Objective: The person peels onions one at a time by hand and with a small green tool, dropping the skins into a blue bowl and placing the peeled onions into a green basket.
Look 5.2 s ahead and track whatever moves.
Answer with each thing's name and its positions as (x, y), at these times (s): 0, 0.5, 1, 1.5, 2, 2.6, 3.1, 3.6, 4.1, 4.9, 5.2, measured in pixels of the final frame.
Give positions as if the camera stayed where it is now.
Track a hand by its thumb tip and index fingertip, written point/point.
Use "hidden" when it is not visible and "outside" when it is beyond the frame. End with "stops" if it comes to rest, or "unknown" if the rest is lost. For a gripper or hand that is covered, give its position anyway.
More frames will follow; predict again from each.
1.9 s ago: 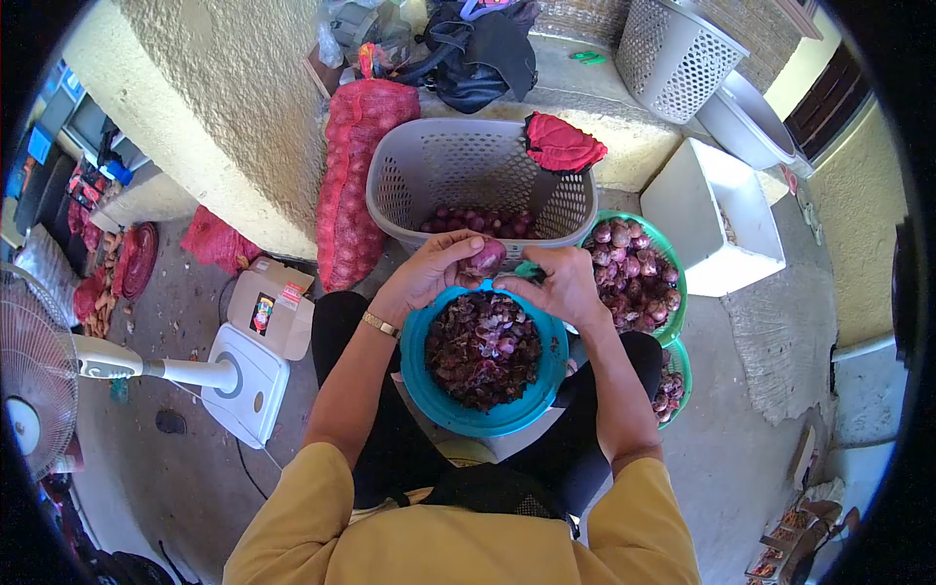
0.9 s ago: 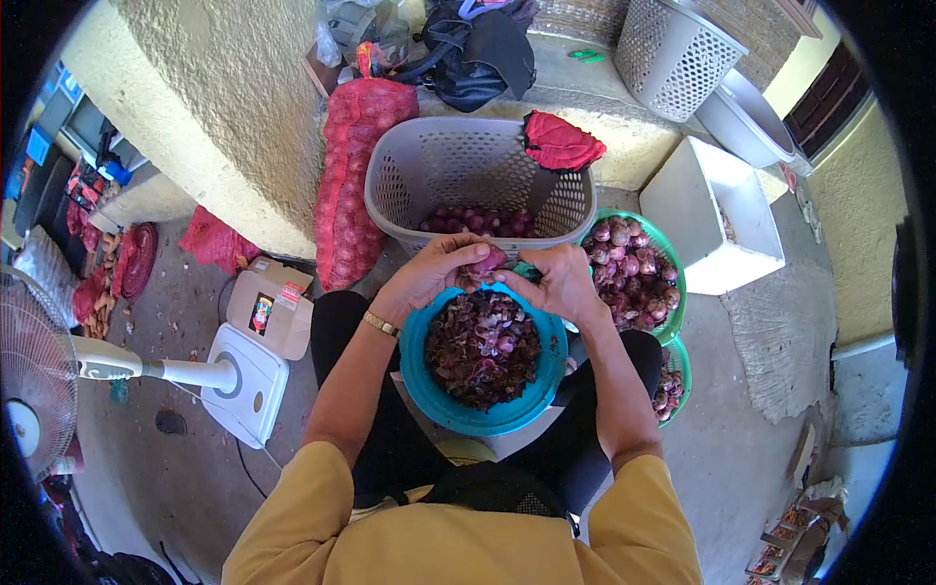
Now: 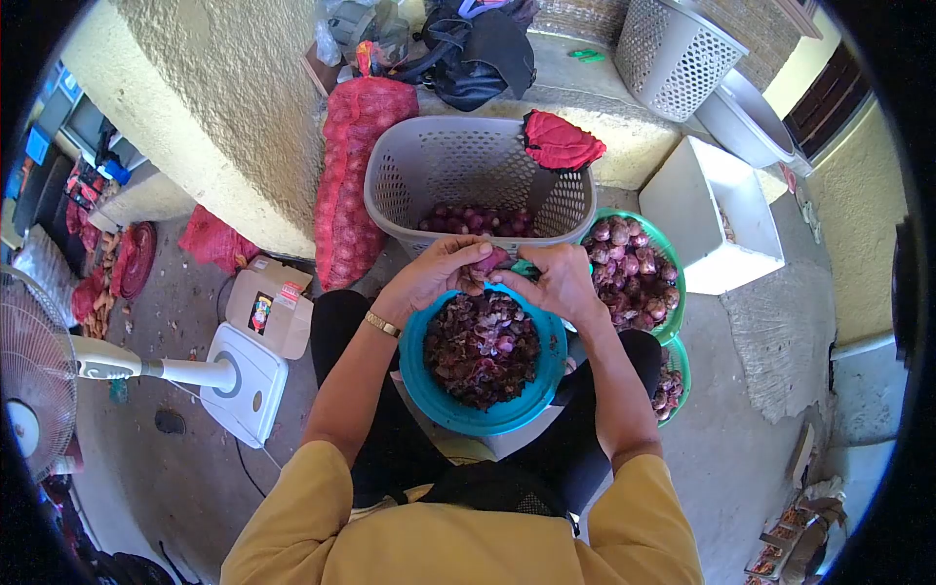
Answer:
red onion: (488, 260) (488, 253) (483, 247) (492, 260) (493, 263) (490, 254) (490, 257) (494, 254) (497, 250) (502, 245) (495, 240)
small green-handled knife: (522, 266) (520, 274) (523, 274) (528, 257) (525, 269) (524, 271) (532, 257) (541, 251) (534, 255) stops
left hand: (485, 244)/(493, 251) (485, 241)/(493, 245) (478, 230)/(490, 232) (489, 244)/(507, 246) (491, 240)/(493, 267) (485, 231)/(503, 243) (480, 237)/(504, 235) (484, 243)/(507, 234) (480, 235)/(506, 226) (488, 231)/(518, 226) (478, 226)/(507, 216)
right hand: (497, 279)/(531, 272) (498, 285)/(529, 277) (496, 300)/(532, 277) (499, 287)/(524, 254) (499, 286)/(527, 268) (500, 304)/(525, 268) (502, 281)/(532, 257) (504, 275)/(545, 257) (503, 271)/(534, 256) (507, 271)/(527, 258) (500, 279)/(533, 260)

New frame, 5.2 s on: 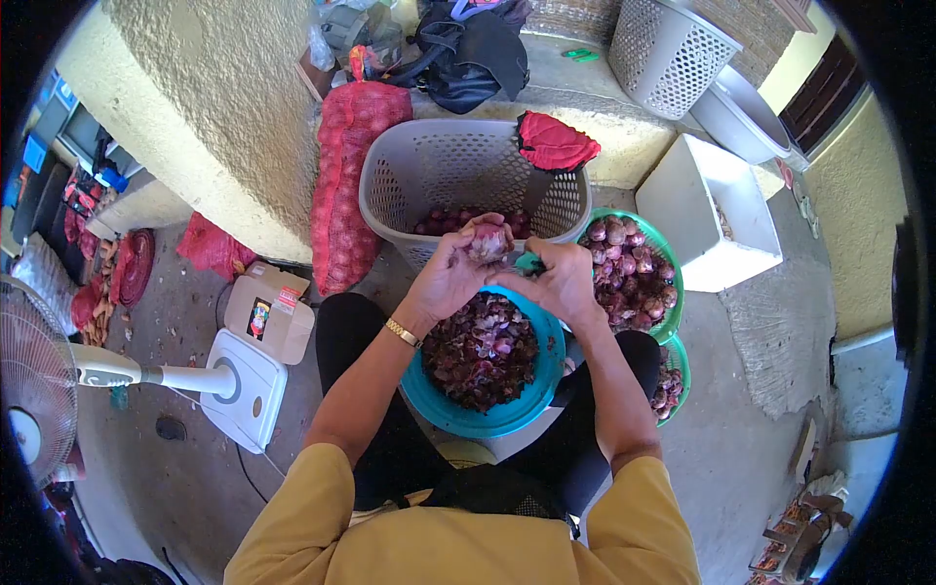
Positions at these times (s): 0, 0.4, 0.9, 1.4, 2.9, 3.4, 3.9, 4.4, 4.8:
red onion: (488, 243) (496, 248) (505, 253) (496, 264) (484, 285) (486, 284) (485, 284) (487, 269) (488, 264)
small green-handled knife: (526, 262) (532, 252) (540, 247) (528, 254) (507, 280) (511, 278) (509, 280) (513, 274) (515, 267)
left hand: (471, 229)/(500, 218) (482, 237)/(508, 223) (486, 235)/(516, 231) (475, 227)/(514, 245) (496, 253)/(473, 294) (499, 244)/(495, 287) (499, 253)/(499, 291) (483, 234)/(505, 264) (470, 228)/(500, 254)
right hand: (494, 282)/(527, 262) (497, 277)/(537, 258) (504, 265)/(545, 257) (494, 286)/(533, 258) (480, 316)/(514, 278) (484, 310)/(520, 277) (484, 311)/(518, 278) (487, 292)/(507, 264) (490, 281)/(498, 252)

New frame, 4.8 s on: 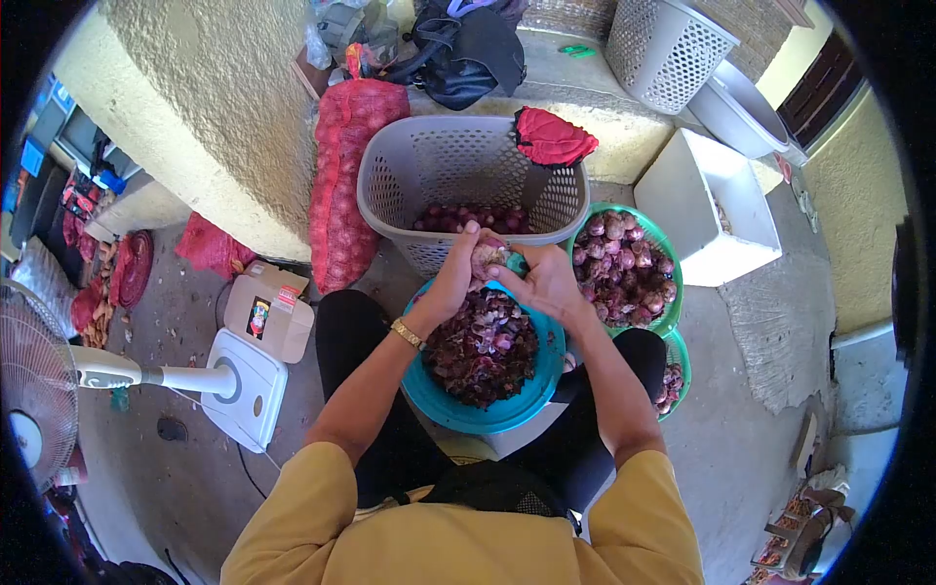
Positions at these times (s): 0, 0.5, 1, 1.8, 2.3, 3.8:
small green-handled knife: (513, 262) (503, 257) (510, 258) (504, 256) (503, 255) (529, 247)
left hand: (468, 223)/(499, 249) (458, 223)/(491, 239) (458, 214)/(495, 240) (452, 224)/(485, 236) stops
right hand: (489, 275)/(497, 247) (476, 266)/(493, 245) (490, 266)/(495, 245) (480, 264)/(490, 252) (477, 261)/(494, 261) (498, 266)/(528, 251)

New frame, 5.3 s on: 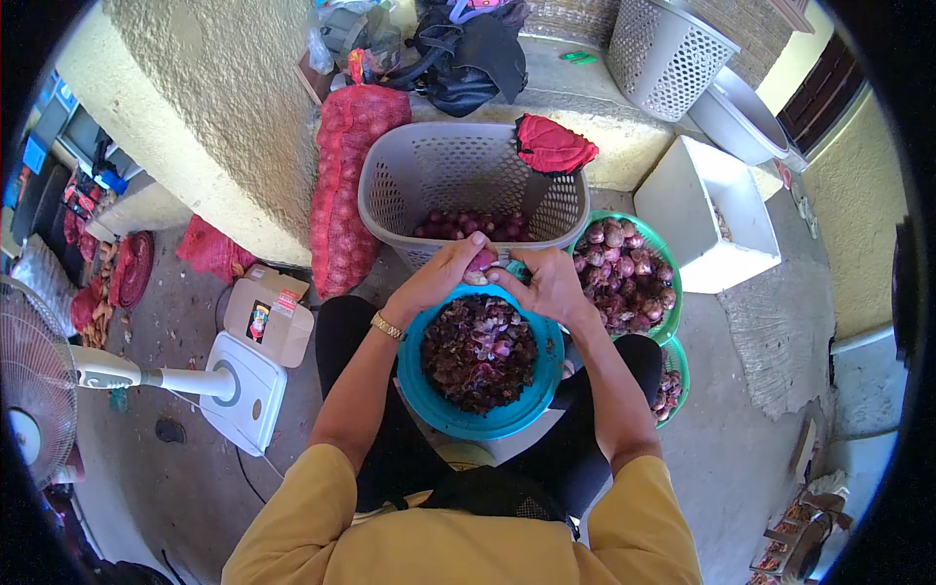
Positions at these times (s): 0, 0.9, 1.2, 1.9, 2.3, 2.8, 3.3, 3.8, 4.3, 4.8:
right hand: (490, 279)/(510, 263) (495, 282)/(509, 257) (491, 281)/(525, 271) (495, 289)/(532, 271) (494, 297)/(525, 278) (496, 300)/(521, 284) (496, 293)/(532, 277) (497, 291)/(529, 280) (496, 301)/(528, 273) (496, 290)/(534, 276)

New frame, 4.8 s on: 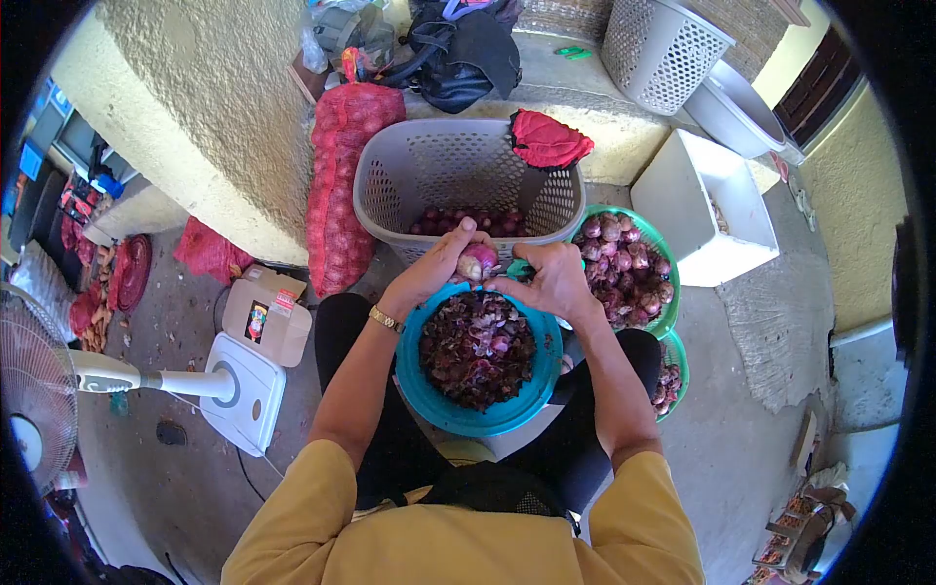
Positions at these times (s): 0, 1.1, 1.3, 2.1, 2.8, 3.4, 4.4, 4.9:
right hand: (492, 285)/(529, 271) (493, 278)/(517, 254) (493, 279)/(519, 256) (494, 276)/(521, 262) (494, 275)/(520, 261) (493, 276)/(523, 271) (490, 280)/(514, 254) (491, 279)/(520, 260)

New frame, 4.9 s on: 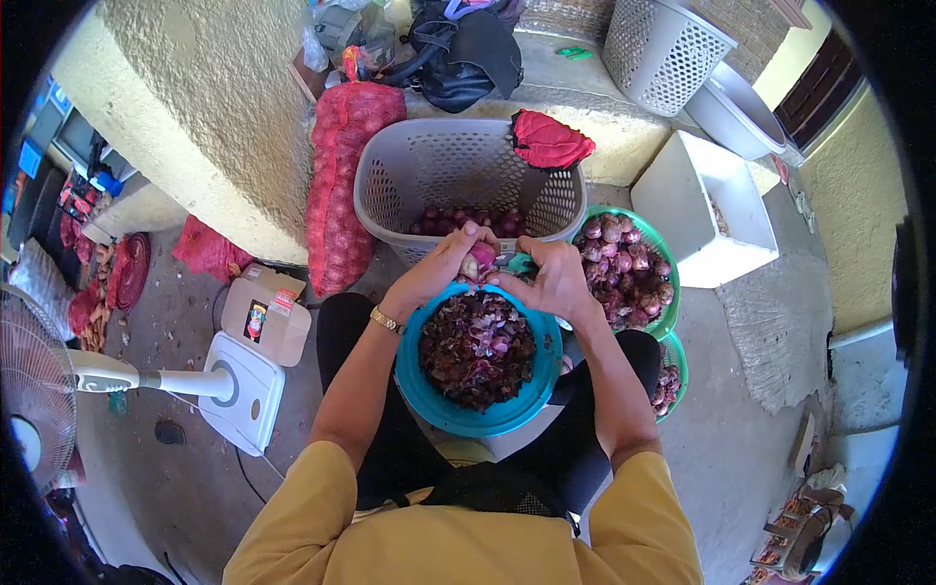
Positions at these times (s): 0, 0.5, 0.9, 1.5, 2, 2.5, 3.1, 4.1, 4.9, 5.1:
small green-handled knife: (521, 263) (516, 266) (521, 268) (518, 260) (519, 260) (517, 263) (515, 283) (518, 262) (514, 283) (517, 277)
left hand: (474, 220)/(497, 254) (474, 221)/(492, 254) (457, 203)/(483, 236) (473, 215)/(492, 248) (473, 218)/(490, 248) (471, 218)/(490, 252) (462, 209)/(485, 241) (467, 211)/(491, 248) (457, 203)/(487, 236) (457, 203)/(486, 237)
right hand: (493, 280)/(523, 262) (491, 278)/(520, 267) (492, 284)/(520, 267) (491, 276)/(523, 260) (492, 276)/(526, 260) (492, 273)/(523, 264) (490, 307)/(524, 282) (492, 278)/(525, 261) (489, 300)/(522, 284) (492, 303)/(527, 280)

